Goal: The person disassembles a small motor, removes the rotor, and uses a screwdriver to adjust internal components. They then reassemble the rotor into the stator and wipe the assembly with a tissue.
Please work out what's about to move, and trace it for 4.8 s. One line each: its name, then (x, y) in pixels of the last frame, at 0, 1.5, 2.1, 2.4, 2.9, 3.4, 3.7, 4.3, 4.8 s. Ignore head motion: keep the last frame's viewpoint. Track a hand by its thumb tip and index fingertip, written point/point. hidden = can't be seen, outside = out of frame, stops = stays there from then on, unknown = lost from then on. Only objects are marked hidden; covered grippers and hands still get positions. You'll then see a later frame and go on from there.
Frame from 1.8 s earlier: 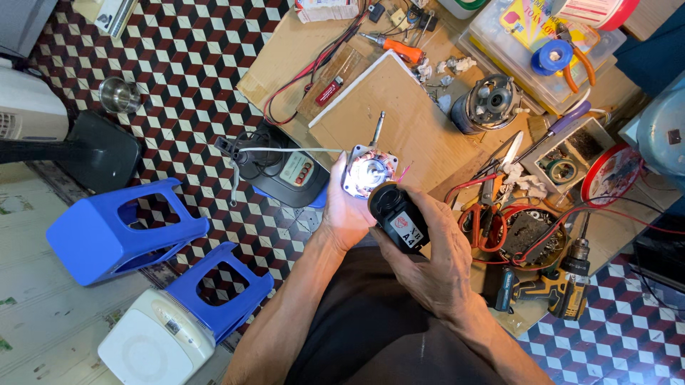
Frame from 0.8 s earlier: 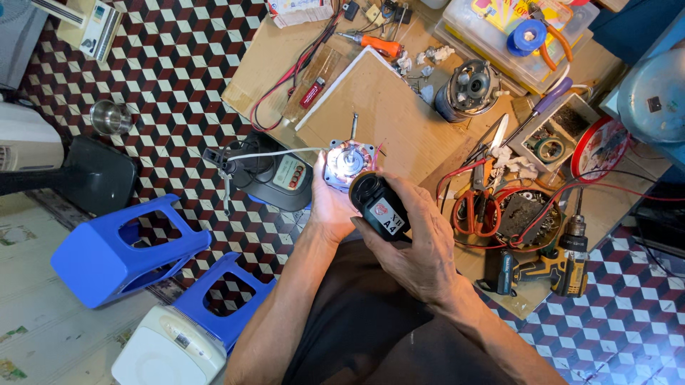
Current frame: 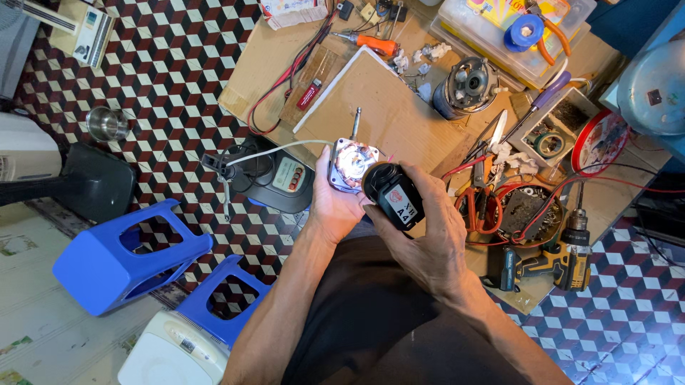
motor stator with copper windings: (354, 166) (361, 151) (363, 153) (360, 154) (352, 158) (357, 163) (357, 165) stops
black flashlight with white label: (394, 197) (452, 197) (438, 145) stops
long dark metal tweezers: hidden hidden hidden hidden (443, 176) (452, 163) (427, 159) (419, 160) (418, 157)
motor rotor with steel shaft: hidden (363, 151) (364, 153) (361, 155) (354, 158) (360, 164) (361, 166) stops
left hand: (325, 147)/(364, 147) (340, 129)/(369, 137) (341, 129)/(369, 139) (337, 131)/(366, 142) (330, 134)/(361, 147) (339, 137)/(367, 153) (340, 139)/(368, 155) stops
right hand: (370, 210)/(406, 163) (442, 194)/(475, 172) (494, 134)/(501, 140) (492, 128)/(504, 138) (443, 179)/(449, 173) (428, 159)/(431, 156) (397, 157)/(400, 152) (391, 158)/(394, 154) (389, 157)/(392, 155)

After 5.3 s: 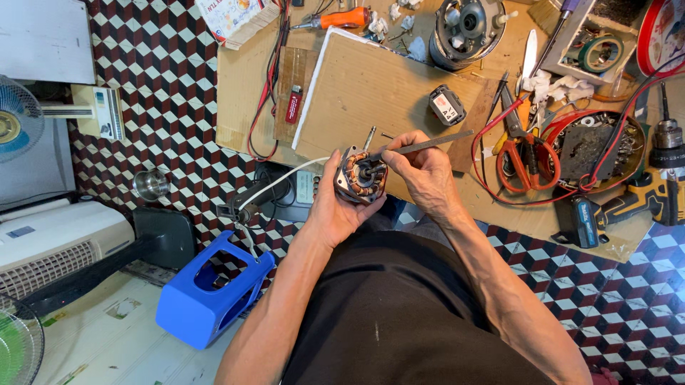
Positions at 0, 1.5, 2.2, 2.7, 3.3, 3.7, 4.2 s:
motor stator with copper windings: (361, 176) (361, 175) (362, 175) (360, 173) (350, 165) (351, 165) (354, 174)
long dark metal tweezers: (420, 145) (420, 145) (419, 139) (420, 145) (464, 178) (450, 143) (450, 143)
left hand: (334, 153)/(368, 160) (335, 151)/(369, 159) (334, 150)/(368, 159) (333, 149)/(369, 157) (326, 144)/(358, 154) (328, 146)/(356, 152) (334, 163)/(355, 159)
right hand: (388, 156)/(391, 151) (389, 154)/(393, 149) (388, 151)/(392, 148) (388, 154)/(392, 148) (467, 151)/(461, 163) (425, 159)/(428, 151) (382, 180)/(386, 175)

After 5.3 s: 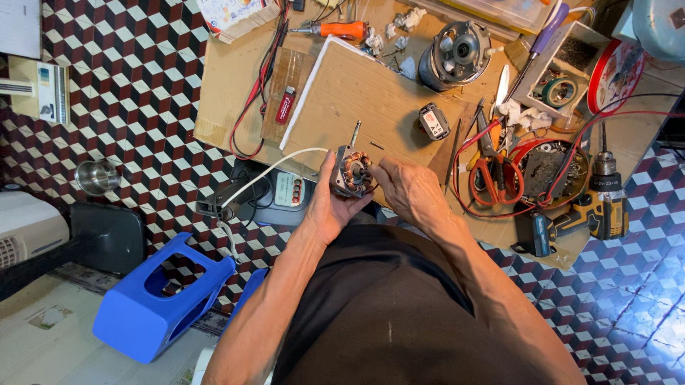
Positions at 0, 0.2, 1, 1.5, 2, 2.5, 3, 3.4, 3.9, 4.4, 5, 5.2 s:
left hand: (328, 155)/(357, 162) (329, 155)/(356, 162) (335, 157)/(356, 159) (335, 159)/(358, 159) (332, 158)/(359, 162) (326, 157)/(358, 163) (326, 154)/(360, 161) (328, 153)/(363, 160) (330, 155)/(356, 158) (336, 159)/(349, 155) (332, 155)/(351, 150) (333, 155)/(351, 150)
right hand: (373, 171)/(385, 176) (376, 163)/(397, 188) (381, 175)/(389, 164) (369, 186)/(371, 170) (366, 184)/(371, 166) (372, 178)/(374, 166) (370, 173)/(372, 160) (374, 173)/(375, 162) (382, 174)/(382, 169) (386, 170)/(379, 174) (396, 166)/(388, 175) (396, 168)/(388, 175)

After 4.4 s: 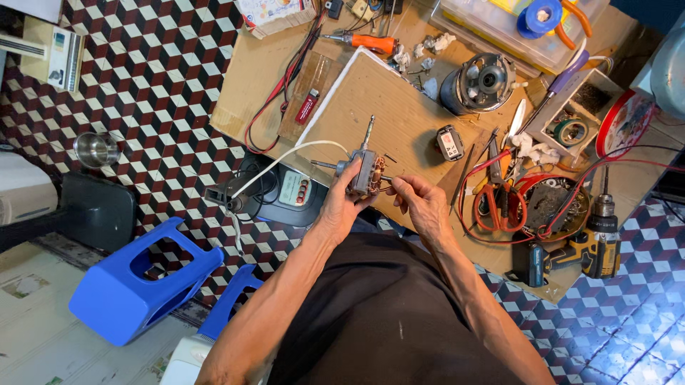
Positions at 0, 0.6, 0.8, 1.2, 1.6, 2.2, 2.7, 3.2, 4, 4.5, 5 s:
motor stator with copper windings: (366, 172) (368, 170) (368, 170) (371, 170) (370, 168) (374, 167) (374, 166) (376, 168) (372, 164) (380, 173) (376, 178)
motor rotor with steel shaft: (379, 176) (382, 174) (384, 174) (387, 175) (393, 174) (404, 176) (406, 178) (408, 183) (441, 187) (446, 158) (402, 153)
left hand: (353, 163)/(364, 162) (351, 160)/(368, 157) (352, 159)/(368, 157) (353, 159)/(369, 157) (353, 158)/(368, 156) (360, 156)/(373, 155) (363, 157)/(370, 153) (370, 160)/(368, 156) (369, 157)/(367, 153) (377, 166)/(371, 160) (377, 174)/(371, 168)
right hand: (399, 181)/(391, 185) (409, 179)/(399, 186) (410, 180)/(400, 186) (416, 182)/(406, 185) (428, 183)/(416, 188) (442, 187)/(429, 191) (434, 188)/(441, 169) (406, 190)/(409, 172) (451, 198)/(451, 179) (464, 165)/(454, 150) (414, 154)/(407, 147)

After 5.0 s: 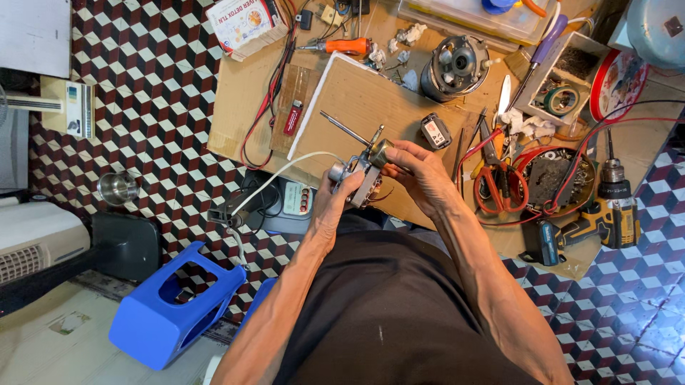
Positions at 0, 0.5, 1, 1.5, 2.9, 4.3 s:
motor rotor with steel shaft: (381, 153) (392, 160) (391, 166) (385, 168) stops
left hand: (355, 176)/(354, 172) (375, 189)/(365, 179) (377, 190)/(362, 182) (373, 191)/(358, 185) stops
right hand: (392, 152)/(387, 146) (405, 159)/(397, 156) (404, 166)/(393, 165) (399, 167)/(389, 167) stops

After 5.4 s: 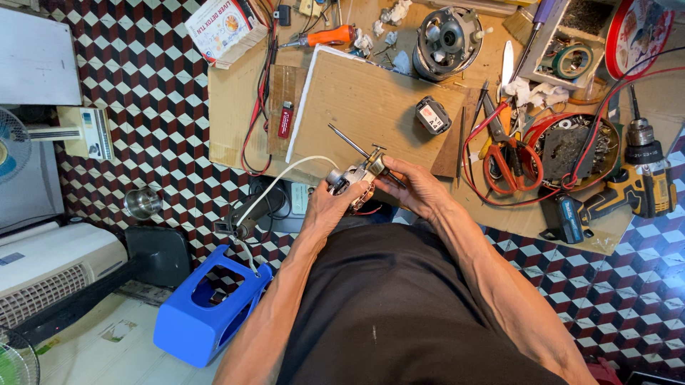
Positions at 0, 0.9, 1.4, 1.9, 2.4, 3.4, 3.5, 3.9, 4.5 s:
motor rotor with steel shaft: (377, 163) (376, 163) (383, 155) (397, 146) (396, 147) (379, 154) stops
left hand: (363, 185)/(348, 187) (363, 186)/(348, 186) (357, 182)/(351, 178) (353, 176)/(353, 173) (353, 176)/(354, 174) (362, 184)/(351, 177) stops
right hand: (388, 159)/(378, 160) (388, 160)/(377, 161) (393, 154)/(383, 150) (388, 154)/(400, 133) (386, 153)/(401, 135) (390, 153)/(383, 147) stops

